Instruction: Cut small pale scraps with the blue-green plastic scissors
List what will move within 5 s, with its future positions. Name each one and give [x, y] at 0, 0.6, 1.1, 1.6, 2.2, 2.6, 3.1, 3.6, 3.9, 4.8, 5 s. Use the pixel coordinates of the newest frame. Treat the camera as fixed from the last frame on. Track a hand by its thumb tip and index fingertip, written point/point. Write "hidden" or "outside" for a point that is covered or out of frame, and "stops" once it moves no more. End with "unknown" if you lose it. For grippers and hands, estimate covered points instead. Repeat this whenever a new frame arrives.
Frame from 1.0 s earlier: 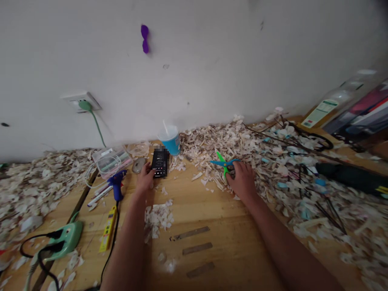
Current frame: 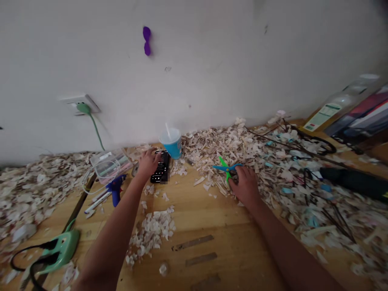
blue-green plastic scissors: [227, 169] [228, 168] [227, 169] [227, 168] [227, 169] [228, 169] [227, 169] [227, 169] [227, 169] [248, 170] [241, 172]
left hand: [161, 154]/[162, 160] [160, 160]/[163, 157] [156, 153]/[163, 158] [159, 159]/[158, 150] [163, 156]/[159, 153] [164, 156]/[158, 152] [160, 159]/[160, 152] [158, 165]/[159, 153] [157, 161]/[157, 152] [204, 177]/[206, 171] [200, 171]/[196, 166]
right hand: [231, 177]/[233, 168] [230, 177]/[232, 168] [231, 177]/[232, 168] [230, 177]/[233, 169] [231, 177]/[233, 169] [231, 177]/[233, 169] [231, 177]/[233, 169] [230, 177]/[233, 169] [230, 178]/[232, 170] [243, 172]/[241, 167] [237, 175]/[235, 168]

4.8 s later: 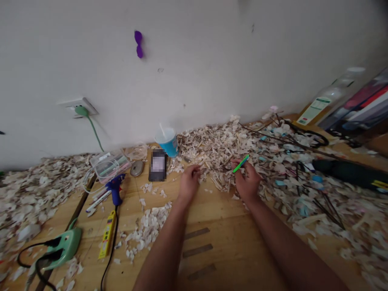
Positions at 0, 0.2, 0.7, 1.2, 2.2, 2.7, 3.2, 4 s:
blue-green plastic scissors: [241, 164] [234, 167] [207, 178] [204, 180] [205, 185] [209, 180] [218, 174] [229, 174]
left hand: [200, 173]/[201, 168] [195, 167]/[191, 163] [184, 166]/[181, 165] [184, 168]/[181, 167] [186, 173]/[186, 171] [192, 174]/[192, 173] [196, 172]/[195, 168] [214, 180]/[215, 174]
right hand: [236, 166]/[235, 162] [231, 170]/[228, 164] [215, 184]/[213, 176] [211, 188]/[212, 181] [212, 194]/[214, 189] [214, 189]/[218, 184] [223, 182]/[225, 175] [220, 178]/[222, 170]

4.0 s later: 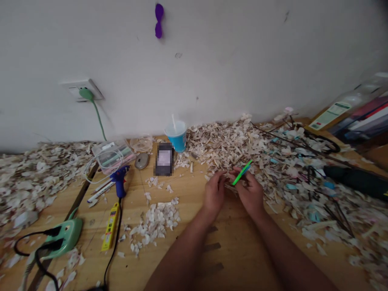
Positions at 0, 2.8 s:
left hand: [226, 178]/[227, 172] [199, 188]/[193, 179]

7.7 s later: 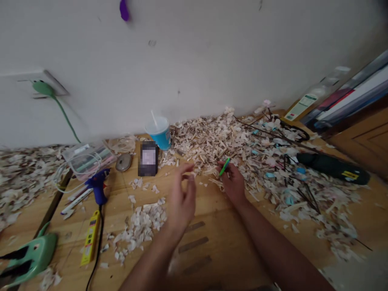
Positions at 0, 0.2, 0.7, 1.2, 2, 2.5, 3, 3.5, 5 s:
blue-green plastic scissors: [225, 167] [222, 171] [222, 172] [209, 176] [214, 172] stops
pale scrap strip: [217, 184] [212, 174] [207, 174] [201, 175] [205, 176] [206, 176] [206, 174] [208, 172] [203, 174]
right hand: [219, 169]/[219, 164] [220, 173]/[217, 165] [217, 174]/[215, 167] [211, 179]/[206, 170] [207, 179]/[208, 169] [207, 176]/[209, 167] [205, 178]/[209, 167] [208, 175]/[213, 165] [206, 177]/[210, 168]

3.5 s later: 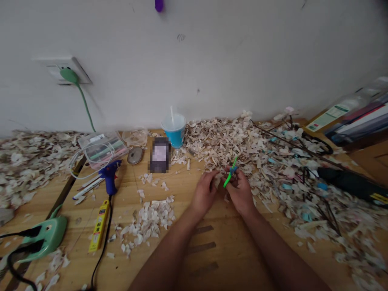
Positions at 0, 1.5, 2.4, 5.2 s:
left hand: [213, 184]/[220, 172] [215, 177]/[212, 170] [222, 182]/[213, 177] unknown

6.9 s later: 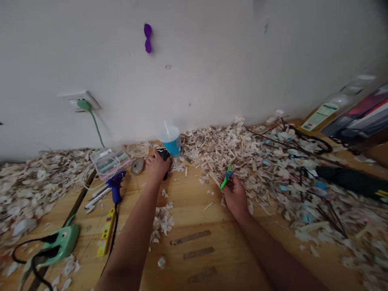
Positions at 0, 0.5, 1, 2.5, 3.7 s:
blue-green plastic scissors: [227, 177] [227, 177] [227, 177] [227, 177] [211, 184]
long thin pale scrap: [215, 179] [215, 179] [215, 179] [211, 179] [194, 174]
left hand: [170, 158]/[153, 149] [161, 156]/[152, 148] unknown
right hand: [221, 183]/[223, 175] [220, 182]/[223, 175] [220, 183]/[223, 175] [217, 181]/[222, 175] [216, 192]/[214, 186]

